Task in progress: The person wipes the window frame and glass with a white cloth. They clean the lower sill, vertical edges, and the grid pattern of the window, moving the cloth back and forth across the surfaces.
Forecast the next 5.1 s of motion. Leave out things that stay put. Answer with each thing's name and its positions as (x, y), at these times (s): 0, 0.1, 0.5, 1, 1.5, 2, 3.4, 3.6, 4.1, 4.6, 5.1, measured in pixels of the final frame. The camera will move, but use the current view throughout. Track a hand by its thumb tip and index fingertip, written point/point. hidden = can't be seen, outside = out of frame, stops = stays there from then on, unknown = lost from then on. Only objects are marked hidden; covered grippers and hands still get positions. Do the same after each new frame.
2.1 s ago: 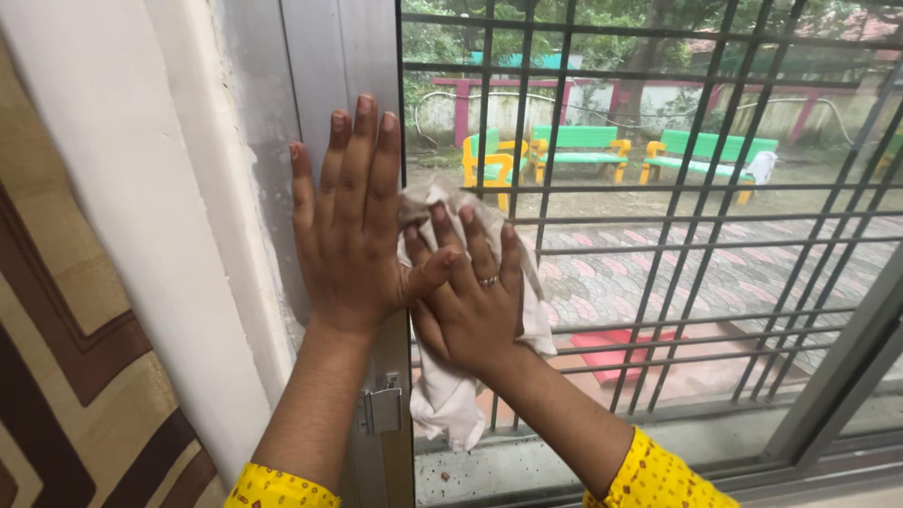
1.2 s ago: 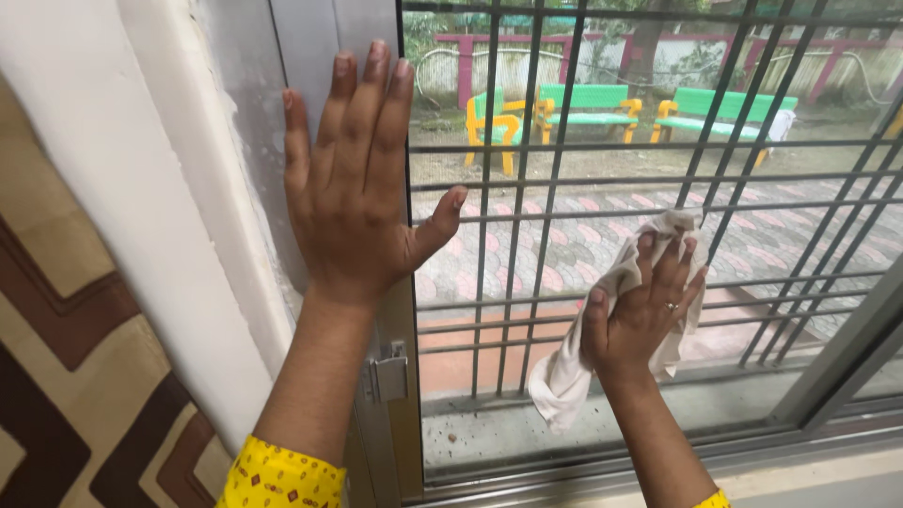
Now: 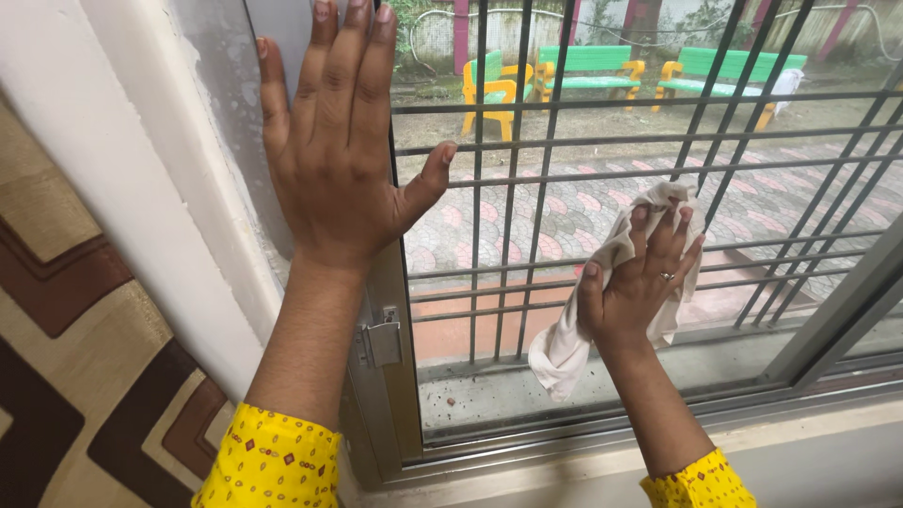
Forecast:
white cloth: (628, 282) (628, 283) (627, 282) (633, 281) (624, 270) (514, 349) (508, 275) (521, 155) (500, 298) (737, 233) (518, 331)
left hand: (452, 128)/(385, 15) (453, 129)/(387, 15) (453, 131)/(386, 14) (447, 131)/(378, 18) (461, 285)/(419, 203) (466, 381)/(455, 344) (472, 376)/(433, 337) (474, 372)/(435, 334) (471, 379)/(456, 339) (456, 342)/(440, 303) (443, 342)/(433, 297)
right hand: (592, 261)/(640, 208) (591, 262)/(640, 209) (592, 262)/(642, 209) (597, 263)/(650, 208) (586, 256)/(639, 205) (468, 348)/(475, 306) (451, 259)/(448, 197) (453, 103)/(465, 26) (448, 301)/(424, 264) (724, 199)/(801, 166) (488, 299)/(532, 264)

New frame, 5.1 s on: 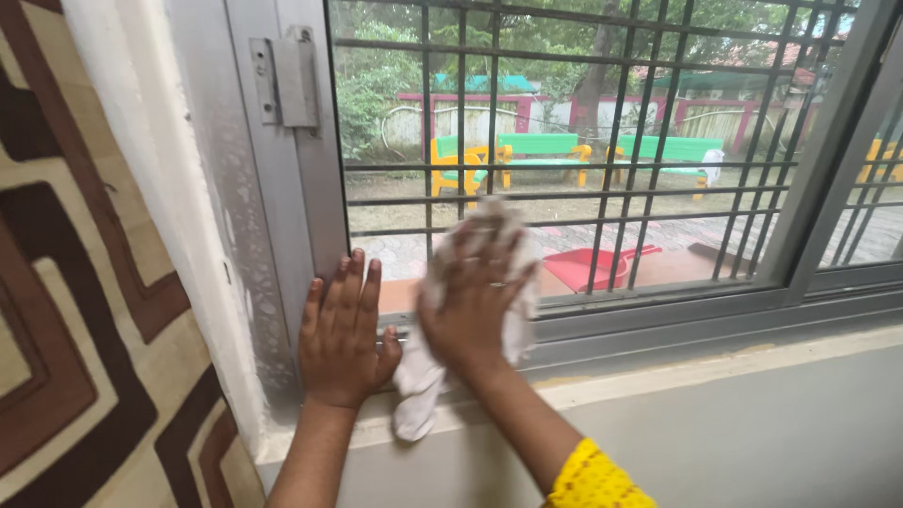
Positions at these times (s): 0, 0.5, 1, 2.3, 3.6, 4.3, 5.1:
white cloth: (468, 308) (558, 334) (587, 353) (640, 353) (463, 386) (469, 399) (485, 388)
left hand: (386, 324)/(373, 264) (387, 348)/(371, 296) (389, 350)/(372, 297) (403, 373)/(366, 303) (401, 367)/(363, 306) (400, 364)/(368, 305) (402, 394)/(373, 327)
right hand: (435, 277)/(477, 227) (518, 334)/(507, 289) (568, 312)/(626, 296) (623, 312)/(639, 305) (425, 370)/(419, 332) (432, 385)/(440, 334) (449, 383)/(438, 339)

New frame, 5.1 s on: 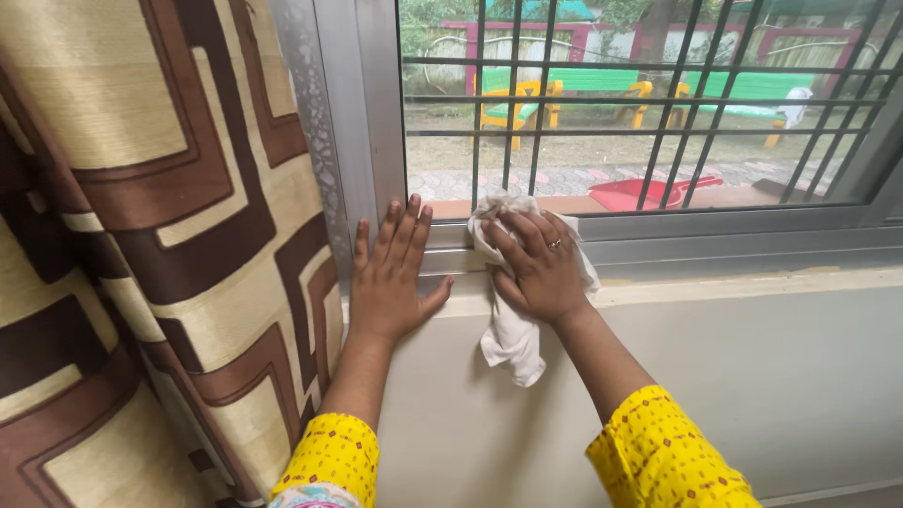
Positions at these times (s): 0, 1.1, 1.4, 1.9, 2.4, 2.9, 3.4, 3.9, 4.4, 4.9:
white cloth: (528, 275) (556, 263) (556, 257) (581, 251) (591, 246) (576, 250) (550, 259) (546, 256) (545, 282) (552, 174)
left hand: (448, 280)/(425, 211) (448, 275)/(427, 209) (448, 276)/(427, 210) (449, 276)/(428, 211) (448, 276)/(428, 211) (450, 274)/(431, 209) (448, 274)/(429, 208) (468, 275)/(461, 205) (490, 295)/(478, 230) (502, 275)/(485, 179)
right hand: (493, 271)/(486, 226) (540, 242)/(565, 196) (530, 240)/(554, 197) (556, 225)/(597, 198) (572, 219)/(624, 192) (553, 224)/(593, 186) (515, 248)/(527, 198) (510, 251)/(523, 199) (513, 283)/(523, 231) (510, 184)/(525, 119)

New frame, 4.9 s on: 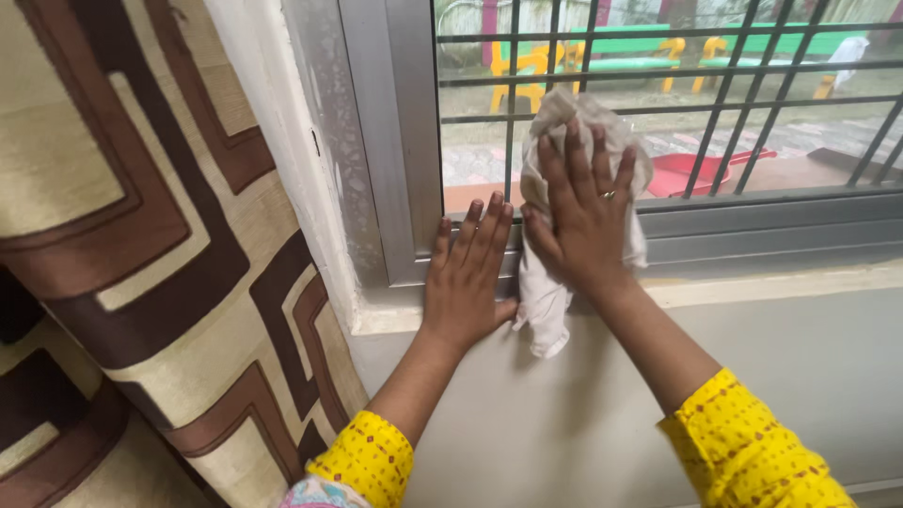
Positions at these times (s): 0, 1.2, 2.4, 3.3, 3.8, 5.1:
white cloth: (576, 209) (561, 261) (558, 268) (516, 210) (697, 149) (759, 186)
left hand: (522, 304)/(504, 212) (521, 306)/(498, 214) (463, 208)/(443, 141) (471, 209)/(448, 146) unknown
right hand: (530, 216)/(547, 151) (523, 256)/(533, 203) (521, 262)/(526, 207) (471, 215)/(455, 167) (653, 136)/(699, 68) (740, 151)/(799, 114)

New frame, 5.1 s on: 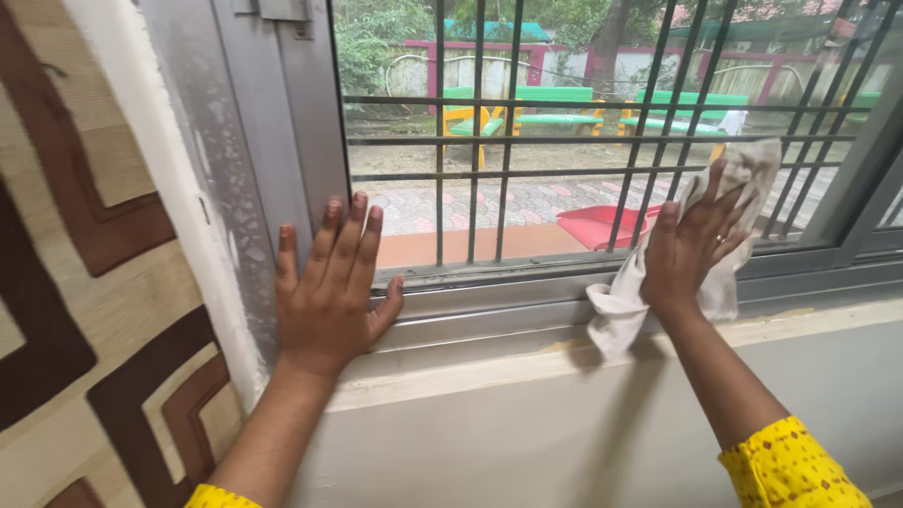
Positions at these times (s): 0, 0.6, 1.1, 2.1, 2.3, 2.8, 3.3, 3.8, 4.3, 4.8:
white cloth: (694, 243) (813, 256) (643, 295) (498, 189) (461, 252) (680, 227) (519, 271) (555, 117) (457, 253) (475, 264)
left hand: (393, 271)/(376, 209) (391, 269)/(373, 209) (395, 271)/(377, 209) (397, 271)/(380, 208) (387, 273)/(377, 210) (405, 273)/(386, 209) (411, 275)/(392, 211) (413, 277)/(396, 215) (473, 282)/(455, 181) (461, 241)/(470, 168)
right hand: (672, 209)/(723, 174) (821, 215)/(860, 208) (631, 257)/(679, 237) (433, 168)/(460, 99) (395, 254)/(381, 190) (634, 202)/(655, 148) (466, 256)/(472, 194) (493, 97)/(509, 18) (446, 256)/(458, 174) (588, 227)/(643, 177)

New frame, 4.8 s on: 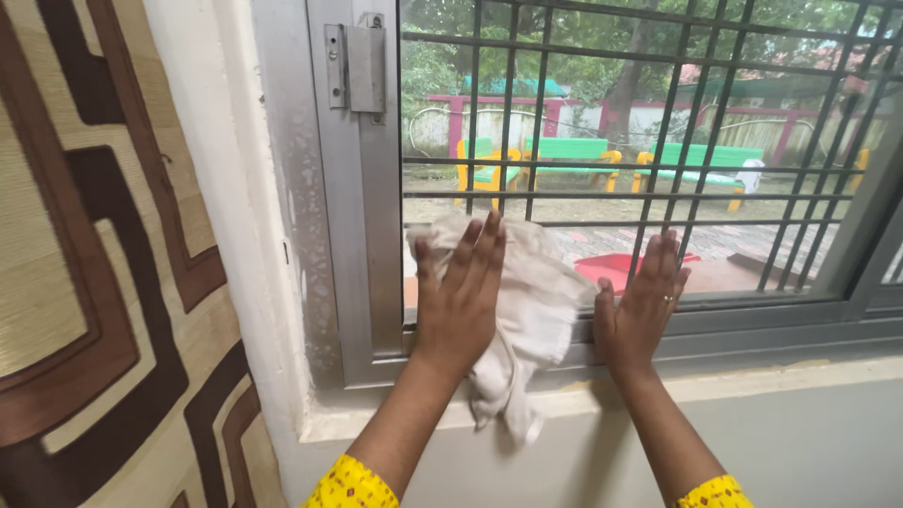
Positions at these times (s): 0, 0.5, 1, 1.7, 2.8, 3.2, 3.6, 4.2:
white cloth: (502, 308) (492, 209) (495, 292) (470, 293) (457, 210) (449, 314) (461, 257) (499, 302)
left hand: (489, 286)/(500, 224) (520, 213)/(489, 138) (520, 312)/(503, 216) (499, 312)/(462, 215) (486, 231)/(432, 130) (483, 324)/(428, 246) (504, 275)/(452, 179) (538, 313)/(508, 228)

